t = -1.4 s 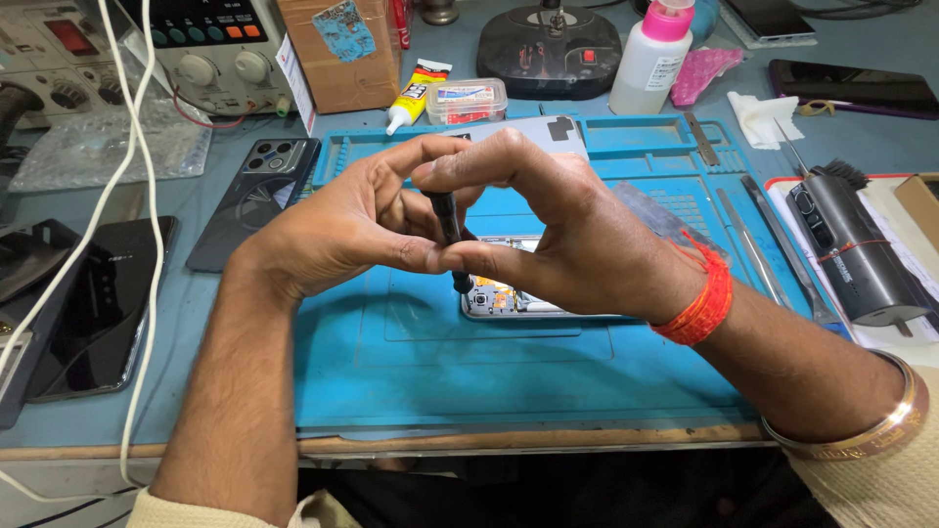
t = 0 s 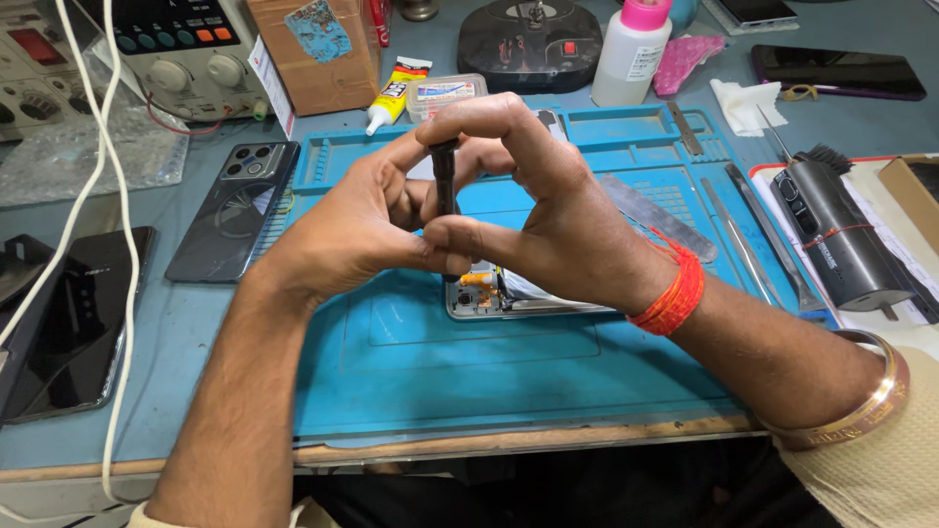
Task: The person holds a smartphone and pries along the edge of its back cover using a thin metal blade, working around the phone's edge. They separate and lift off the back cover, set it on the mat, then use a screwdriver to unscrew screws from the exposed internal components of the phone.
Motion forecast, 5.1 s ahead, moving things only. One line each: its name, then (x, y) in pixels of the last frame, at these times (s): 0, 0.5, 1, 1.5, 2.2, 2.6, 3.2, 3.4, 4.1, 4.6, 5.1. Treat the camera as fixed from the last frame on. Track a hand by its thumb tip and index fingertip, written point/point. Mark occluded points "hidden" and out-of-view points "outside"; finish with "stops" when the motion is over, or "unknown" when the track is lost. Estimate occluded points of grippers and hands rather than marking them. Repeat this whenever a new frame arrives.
black precision screwdriver: (446, 213) (439, 215) (442, 216) (438, 215) (435, 217) (435, 213) (468, 146) (474, 137) (539, 64) (576, 47) (543, 89)
opened smartphone with exposed battery: (544, 279) (544, 279) (544, 279) (544, 279) (544, 279) (544, 279) (544, 279) (544, 279) (544, 279) (551, 275) (440, 299)
left hand: (459, 268)/(480, 135) (442, 269)/(471, 140) (449, 272)/(471, 137) (455, 268)/(467, 147) (438, 278)/(459, 162) (449, 278)/(467, 159) (458, 240)/(470, 191) (450, 246)/(450, 218) (432, 204)/(446, 188) (534, 342)/(548, 249) (422, 361)/(433, 274)
right hand: (430, 243)/(434, 137) (431, 252)/(427, 143) (433, 243)/(423, 134) (435, 248)/(419, 143) (443, 236)/(420, 143) (438, 239)/(420, 141) (467, 164)/(489, 37) (467, 146)/(505, 40) (545, 59)/outside (594, 28)/(642, 2) (540, 94)/outside

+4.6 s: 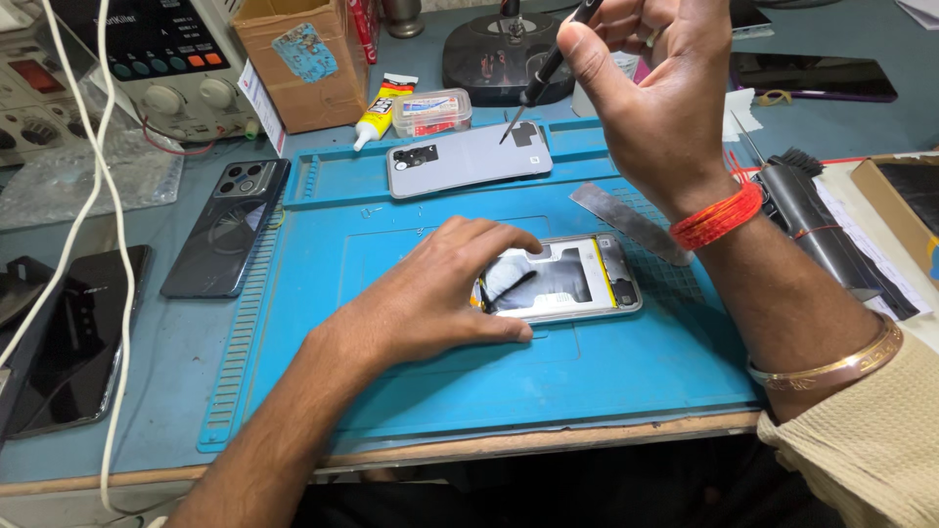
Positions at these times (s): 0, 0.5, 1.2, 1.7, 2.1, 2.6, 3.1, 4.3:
black precision screwdriver: (553, 60) (523, 101) (530, 161) (529, 157) (523, 151) (522, 159) (522, 157) (518, 172)
opened smartphone with exposed battery: (534, 282) (429, 307) (462, 308) (461, 309) (439, 307) stops
left hand: (523, 347)/(535, 255) (414, 368)/(424, 283) (499, 352)/(507, 244) (502, 284)/(487, 242) (426, 462)/(486, 371) unknown
right hand: (570, 41)/(613, 16) (521, 106)/(548, 15) (529, 163)/(514, 70) (529, 157)/(518, 62) (523, 154)/(515, 54) (519, 160)/(509, 62) (520, 157)/(511, 61) (511, 174)/(507, 84)

